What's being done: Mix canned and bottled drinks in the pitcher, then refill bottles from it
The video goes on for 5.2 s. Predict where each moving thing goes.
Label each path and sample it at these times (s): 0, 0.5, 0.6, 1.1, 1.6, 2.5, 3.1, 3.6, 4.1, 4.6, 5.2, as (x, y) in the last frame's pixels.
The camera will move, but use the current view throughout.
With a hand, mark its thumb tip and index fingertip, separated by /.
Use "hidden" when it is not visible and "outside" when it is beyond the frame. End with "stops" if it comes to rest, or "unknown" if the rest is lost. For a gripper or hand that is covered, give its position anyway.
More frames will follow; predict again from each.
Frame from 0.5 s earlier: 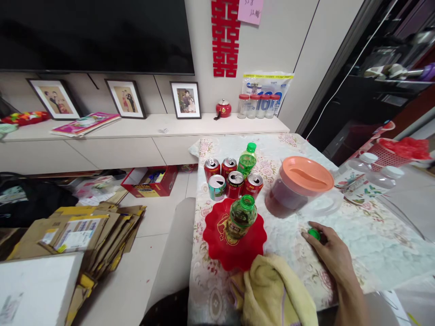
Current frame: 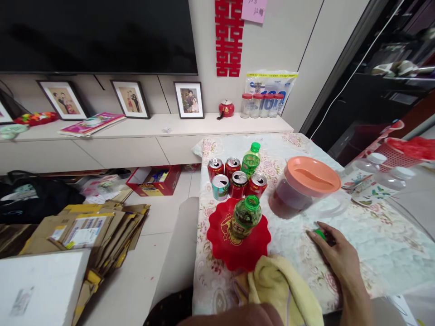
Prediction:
green plastic bottle: (245, 218) (245, 218) (245, 218) (247, 216) (250, 216) (252, 215) (253, 217) (256, 216) (253, 218) (251, 218) (249, 219)
green bottle cap: (319, 235) (324, 231) (325, 233) (303, 236) (277, 227) (251, 204) (243, 205) (243, 206) (242, 207) (246, 206) (250, 204)
right hand: (309, 230)/(315, 225) (315, 230)/(321, 227) (315, 232)/(318, 228) (301, 240)/(298, 231) (275, 233)/(273, 221) (257, 209)/(246, 196) (247, 204)/(236, 204) (252, 218)/(238, 199) (248, 214)/(234, 199) (254, 208)/(238, 196) (248, 207)/(235, 195)

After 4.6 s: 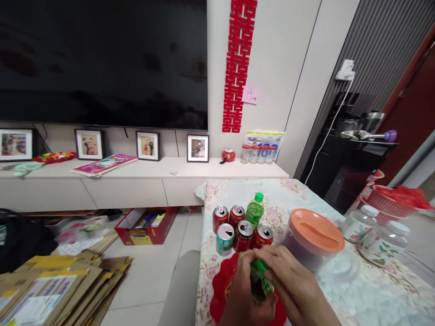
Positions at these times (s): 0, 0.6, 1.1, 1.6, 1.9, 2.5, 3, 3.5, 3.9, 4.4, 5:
left hand: (270, 288)/(263, 255) (265, 289)/(261, 257) (270, 284)/(260, 255) (268, 282)/(259, 255) (270, 288)/(261, 255) (271, 293)/(262, 258) (272, 297)/(262, 258) (272, 297)/(262, 257) stops
right hand: (269, 268)/(253, 254) (263, 267)/(250, 253) (264, 265)/(262, 246) (266, 267)/(267, 255) (263, 262)/(265, 265) (270, 272)/(258, 250) (274, 265)/(257, 274) (265, 265)/(273, 275) (272, 270)/(258, 263) (269, 268)/(264, 265) (266, 268)/(266, 273)

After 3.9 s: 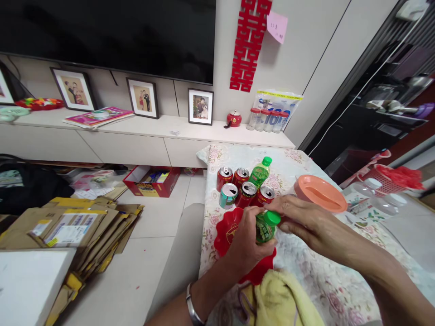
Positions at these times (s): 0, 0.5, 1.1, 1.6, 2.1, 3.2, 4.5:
right hand: (278, 222)/(264, 216) (274, 220)/(269, 218) (272, 220)/(270, 224) (275, 222)/(264, 225) (280, 221)/(263, 227) (271, 223)/(271, 221) (268, 224)/(257, 213)

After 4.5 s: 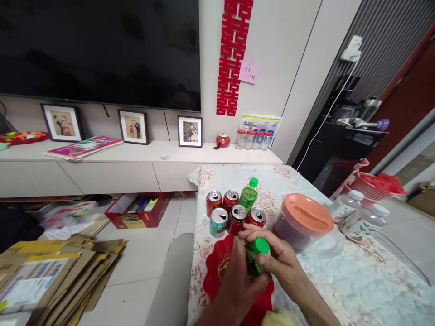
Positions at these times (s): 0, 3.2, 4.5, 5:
green plastic bottle: (255, 260) hidden (242, 280) (244, 283)
green bottle cap: (262, 245) hidden (245, 261) (247, 265)
yellow cloth: (280, 319) (271, 271) (255, 267) (258, 270)
right hand: (255, 257)/(245, 242) (243, 262)/(237, 253) (246, 275)/(243, 255) unknown

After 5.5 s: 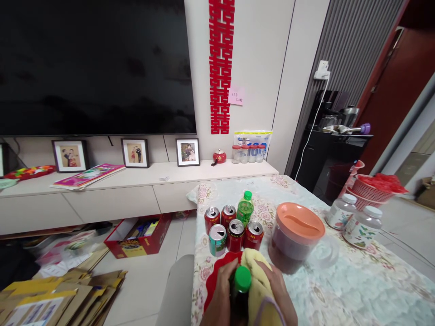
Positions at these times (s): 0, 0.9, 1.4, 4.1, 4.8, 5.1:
green plastic bottle: (240, 298) (236, 291) (234, 288) (236, 296) (236, 290) (238, 291)
yellow cloth: (260, 288) hidden hidden (252, 273) (255, 284) (257, 292)

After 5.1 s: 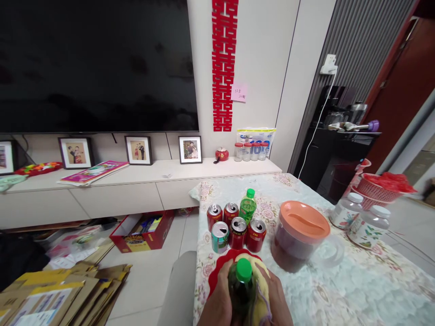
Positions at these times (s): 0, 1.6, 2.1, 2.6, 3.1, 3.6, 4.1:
yellow cloth: (260, 290) (231, 279) (236, 289) (262, 280) (260, 286) (262, 288) (264, 290)
right hand: (258, 296)/(255, 266) (238, 289)/(224, 263) (236, 268)/(234, 274) (250, 258)/(249, 267) (247, 281)/(247, 268) unknown

